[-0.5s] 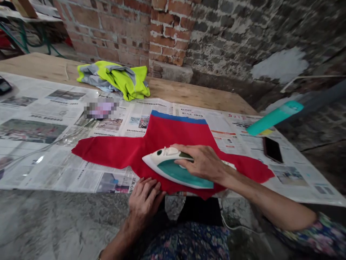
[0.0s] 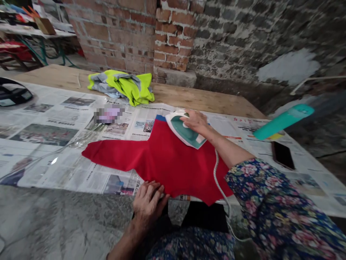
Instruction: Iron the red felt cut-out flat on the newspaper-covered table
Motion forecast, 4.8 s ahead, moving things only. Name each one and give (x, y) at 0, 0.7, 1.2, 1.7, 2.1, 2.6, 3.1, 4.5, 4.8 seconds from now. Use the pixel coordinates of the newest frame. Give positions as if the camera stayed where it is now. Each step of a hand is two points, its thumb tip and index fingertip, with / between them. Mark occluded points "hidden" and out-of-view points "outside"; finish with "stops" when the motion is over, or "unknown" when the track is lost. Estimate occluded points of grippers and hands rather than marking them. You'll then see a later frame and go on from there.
white and teal iron: (185, 129) (204, 174) (268, 190) (283, 194) (188, 176) (182, 164) (171, 151) (165, 124) (173, 132)
left hand: (164, 190)/(164, 188) (164, 190)/(165, 184) (161, 187)/(162, 182) (162, 189)/(163, 184) (165, 192)/(164, 186) (167, 192)/(164, 186) (164, 190)/(164, 185) (169, 118)/(167, 105) (178, 128)/(179, 112)
right hand: (180, 117)/(181, 113) (206, 166)/(198, 151) (272, 174)/(270, 164) (287, 179)/(290, 169) (183, 163)/(179, 150) (176, 153)/(173, 140) (166, 137)/(165, 132) (186, 170)/(179, 165) (197, 160)/(193, 157)

